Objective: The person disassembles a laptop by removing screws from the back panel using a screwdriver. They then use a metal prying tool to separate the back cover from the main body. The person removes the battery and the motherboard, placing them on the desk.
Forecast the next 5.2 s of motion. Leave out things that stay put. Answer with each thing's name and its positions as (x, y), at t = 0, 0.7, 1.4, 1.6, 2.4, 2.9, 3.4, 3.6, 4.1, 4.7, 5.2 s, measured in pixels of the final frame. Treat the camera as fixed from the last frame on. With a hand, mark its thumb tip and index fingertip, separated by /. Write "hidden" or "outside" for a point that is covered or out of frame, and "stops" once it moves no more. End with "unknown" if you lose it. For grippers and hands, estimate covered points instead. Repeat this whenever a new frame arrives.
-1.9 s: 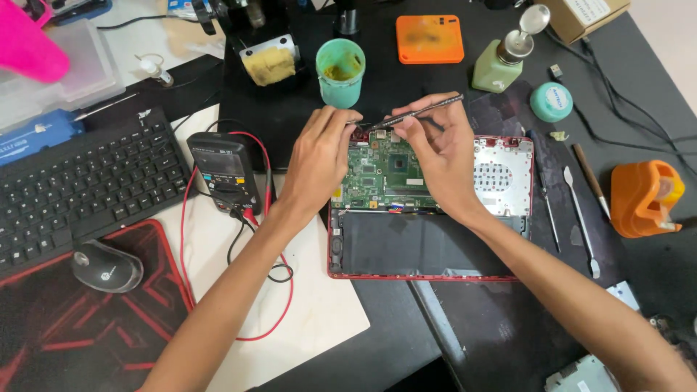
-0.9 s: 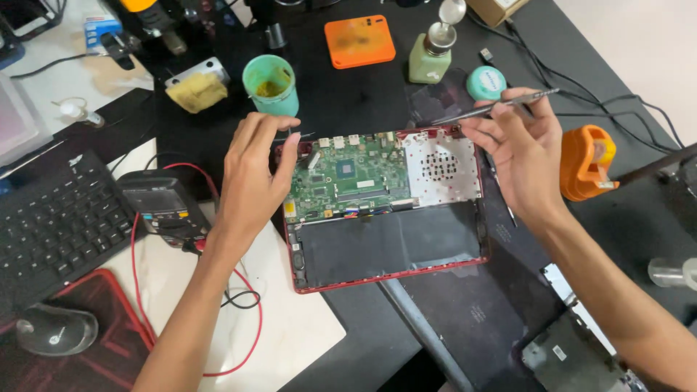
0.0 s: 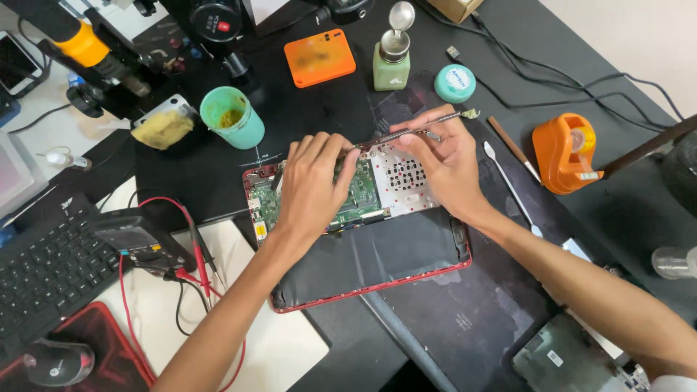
metal tweezers: (412, 128) (418, 126) (414, 131) (415, 131) (419, 132) (415, 133) (419, 131) (416, 131) (414, 131) (420, 129) (426, 130)
left hand: (356, 156)/(346, 156) (361, 150)/(351, 151) (363, 148)/(355, 145) (362, 149)/(356, 145) (360, 149)/(355, 145) (363, 151)/(358, 145) (362, 148)/(357, 148) (361, 149)/(356, 146) (370, 159)/(363, 147) (366, 157)/(359, 153) (366, 155)/(365, 150)
right hand: (405, 140)/(411, 126) (414, 131)/(423, 117) (406, 141)/(412, 126) (405, 140)/(412, 127) (413, 136)/(418, 124) (403, 140)/(410, 128) (407, 140)/(415, 127) (404, 137)/(412, 125) (406, 136)/(413, 126) (412, 135)/(420, 127) (421, 132)/(429, 122)

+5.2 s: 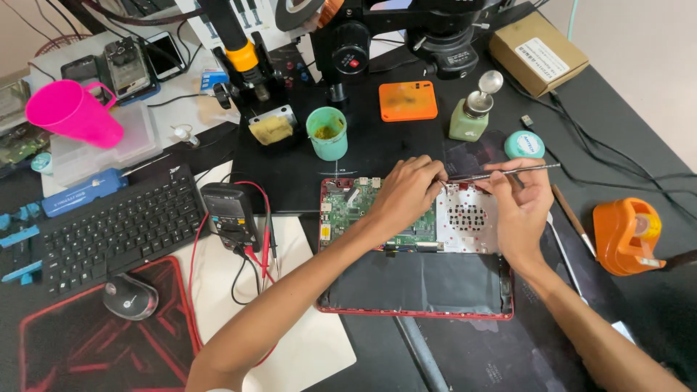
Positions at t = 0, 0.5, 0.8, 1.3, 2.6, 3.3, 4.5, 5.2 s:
metal tweezers: (503, 173) (509, 176) (514, 176) (518, 176) (532, 184) (539, 186) (544, 184) (506, 251)
left hand: (441, 185)/(440, 181) (435, 184)/(441, 179) (440, 183)/(441, 179) (455, 169)/(449, 168) (470, 178)/(468, 177) (470, 174)/(466, 174) (475, 175)/(468, 172) (425, 178)/(413, 165)
right hand: (498, 174)/(507, 166) (501, 177)/(509, 170) (507, 176)/(519, 171) (506, 178)/(519, 171) (518, 182)/(535, 176) (529, 181)/(544, 180) (533, 180)/(552, 176) (511, 234)/(519, 207)

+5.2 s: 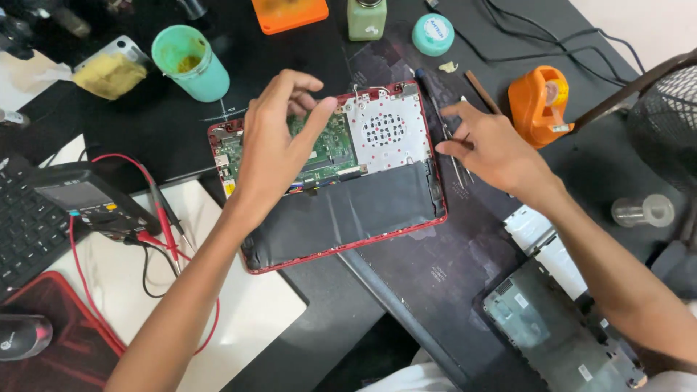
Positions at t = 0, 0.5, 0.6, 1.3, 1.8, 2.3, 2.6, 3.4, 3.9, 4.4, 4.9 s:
flat black laptop battery: (341, 216) (341, 216) (341, 216) (341, 220) (336, 221) (328, 231) (320, 236) (489, 237) (646, 364) (597, 363) (588, 365)
left hand: (334, 105)/(315, 91) (213, 216)/(207, 200) (201, 243)/(188, 225) (286, 278)/(238, 218) (288, 281)/(252, 211) (288, 290)/(255, 221) (284, 290)/(256, 219) (396, 224)/(401, 208) (528, 251)/(528, 254) (518, 251)/(531, 239) (523, 269)/(555, 240)
right hand: (444, 148)/(448, 115) (427, 160)/(426, 141) (418, 186)/(421, 153) (375, 256)/(366, 179) (372, 260)/(354, 182) (353, 249)/(358, 190) (349, 233)/(359, 200) (552, 229)/(564, 210) outside (616, 335)/(613, 310) (580, 337)/(584, 314)

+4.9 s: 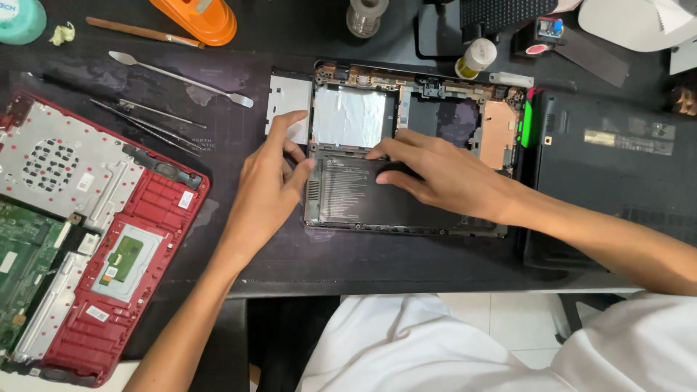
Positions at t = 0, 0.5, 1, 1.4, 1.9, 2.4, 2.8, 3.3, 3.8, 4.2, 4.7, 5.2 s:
flat black laptop battery: (405, 193) (418, 188) (418, 185) (401, 211) (401, 211) hidden hidden hidden hidden hidden hidden hidden
black screwdriver with blue cap: (115, 101) (115, 101) (115, 101) (115, 101) (115, 101) (115, 101) (156, 92) outside outside outside outside outside
left hand: (310, 163)/(304, 116) (336, 176)/(335, 130) (337, 171)/(332, 125) (232, 206)/(208, 161) outside outside outside outside outside outside outside outside
right hand: (377, 182)/(370, 158) (375, 233)/(372, 177) (370, 233)/(360, 175) (245, 150)/(260, 130) (313, 219)/(292, 188) (56, 63)/(51, 49) (101, 70)/(83, 59) outside outside outside outside outside

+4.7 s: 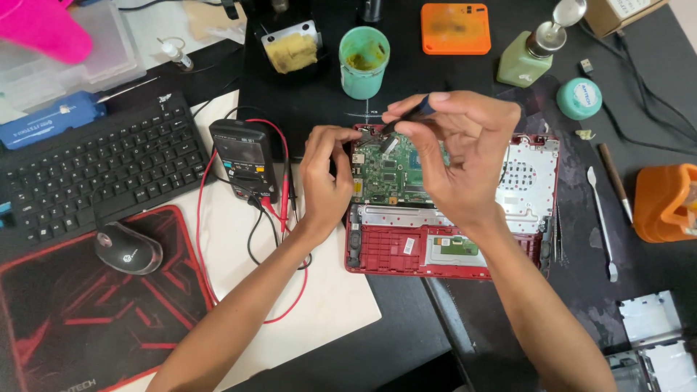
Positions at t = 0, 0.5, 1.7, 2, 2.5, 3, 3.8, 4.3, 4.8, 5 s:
black screwdriver with blue cap: (405, 115) (379, 122) (372, 96) (372, 95) (374, 98) (379, 97) (377, 95) (377, 102) (378, 103) (373, 111)
right hand: (406, 124)/(446, 106) (368, 129)/(399, 98) (365, 105)/(374, 75) (374, 108)/(391, 81) (368, 117)/(389, 86) (369, 112)/(391, 81) (374, 108)/(394, 81) (369, 121)/(391, 95) (377, 118)/(389, 91) (366, 130)/(387, 98)

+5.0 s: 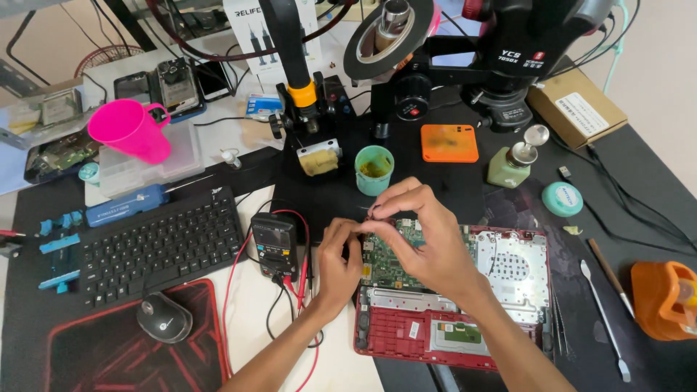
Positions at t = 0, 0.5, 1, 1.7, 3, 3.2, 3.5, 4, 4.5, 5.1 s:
black screwdriver with blue cap: (374, 213) (373, 211) (379, 216) (377, 212) (442, 179) (425, 190) (412, 199) (418, 200) (493, 185) (492, 231)
left hand: (351, 238)/(361, 229) (350, 239)/(362, 231) (351, 239)/(363, 229) (350, 236)/(360, 227) (346, 218)/(340, 215) (356, 223)/(351, 217) (367, 232)/(366, 224) (374, 238)/(370, 223) (363, 231)/(366, 227) (375, 250)/(369, 226)
right hand: (368, 228)/(383, 206) (372, 223)/(382, 205) (372, 231)/(389, 211) (377, 223)/(390, 200) (483, 161)/(518, 148) (451, 172)/(485, 153) (423, 190)/(453, 166) (433, 185)/(465, 163) (497, 183)/(492, 156) (471, 232)/(475, 213)

